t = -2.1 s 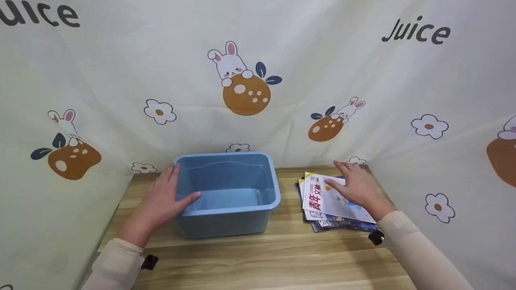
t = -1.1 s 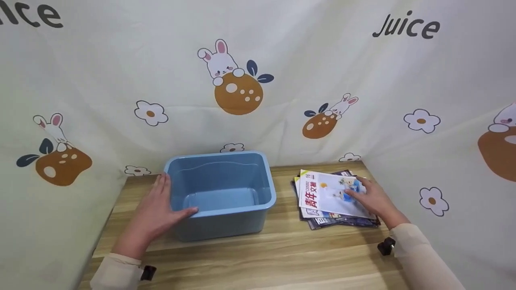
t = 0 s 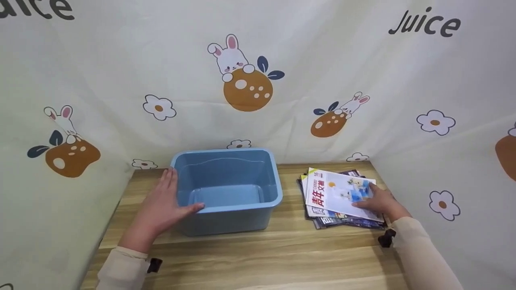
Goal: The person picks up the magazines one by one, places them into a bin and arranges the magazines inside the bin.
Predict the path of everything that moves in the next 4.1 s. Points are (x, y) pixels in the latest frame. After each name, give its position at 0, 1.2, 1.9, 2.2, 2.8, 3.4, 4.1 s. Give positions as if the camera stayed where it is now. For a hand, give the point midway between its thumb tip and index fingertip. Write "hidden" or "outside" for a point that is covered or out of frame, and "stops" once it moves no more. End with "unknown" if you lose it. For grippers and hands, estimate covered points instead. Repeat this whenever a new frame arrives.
white magazine with red title: (342, 194) (343, 187) (335, 169) (327, 163) (311, 160) (285, 161) (249, 171)
right hand: (359, 195) (364, 184) (358, 166) (351, 160) (335, 153) (308, 152) (270, 156)

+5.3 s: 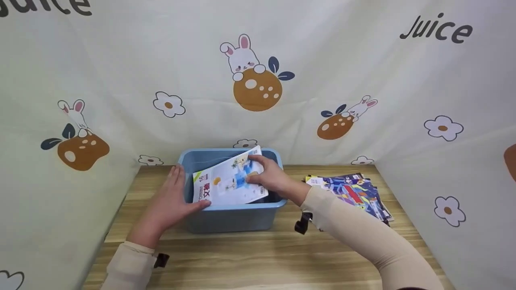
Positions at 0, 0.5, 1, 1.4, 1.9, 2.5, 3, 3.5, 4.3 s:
white magazine with red title: (231, 181) (231, 186) (231, 190) (236, 196) stops
right hand: (244, 169) (242, 172) (242, 170) (251, 165) (299, 164) (350, 181) (361, 198) (365, 199) (373, 196)

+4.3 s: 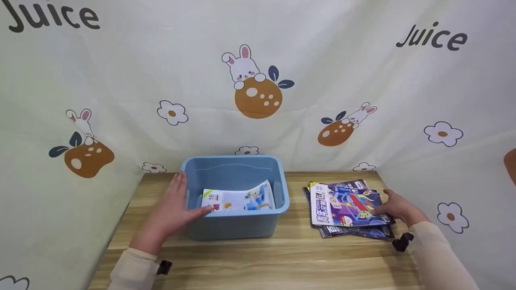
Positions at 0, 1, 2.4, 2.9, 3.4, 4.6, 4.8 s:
colorful purple illustrated magazine: (347, 206) (342, 204) (336, 198) (334, 182) (330, 168) (288, 165) (282, 165)
right hand: (375, 203) (368, 194) (359, 197) (361, 183) (361, 172) (320, 162) (314, 161)

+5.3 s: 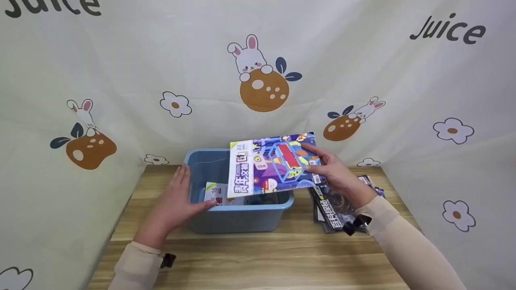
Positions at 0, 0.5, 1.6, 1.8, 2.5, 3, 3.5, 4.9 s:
colorful purple illustrated magazine: (273, 165) (259, 169) (241, 178) (240, 178) (239, 181) (238, 190) (241, 195) (241, 195)
right hand: (301, 157) (285, 159) (259, 166) (256, 167) (250, 170) (252, 169) (268, 163) (358, 190)

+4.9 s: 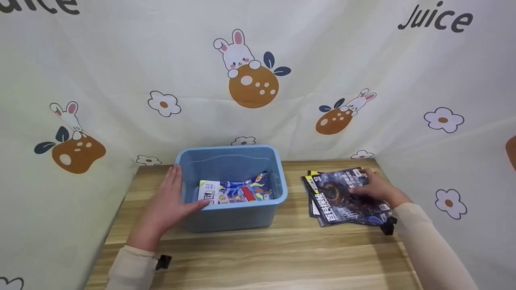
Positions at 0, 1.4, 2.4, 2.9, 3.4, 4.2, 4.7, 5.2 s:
dark magazine with fiery creature cover: (346, 196) (346, 196) (342, 178) (334, 165) (324, 161) (293, 161) (275, 163) (257, 167)
right hand: (352, 182) (360, 189) (364, 172) (360, 161) (352, 157) (320, 153) (301, 154) (283, 157)

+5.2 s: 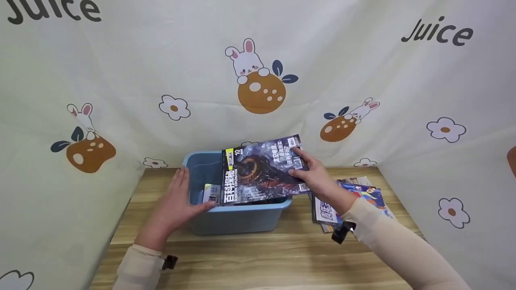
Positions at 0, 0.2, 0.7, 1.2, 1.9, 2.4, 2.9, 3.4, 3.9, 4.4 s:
dark magazine with fiery creature cover: (264, 170) (260, 171) (247, 175) (239, 176) (233, 178) (234, 180) (236, 182) (237, 182) (238, 187) (238, 187)
right hand: (288, 162) (284, 162) (271, 165) (262, 165) (255, 168) (255, 170) (255, 173) (258, 170) (291, 167) (333, 192)

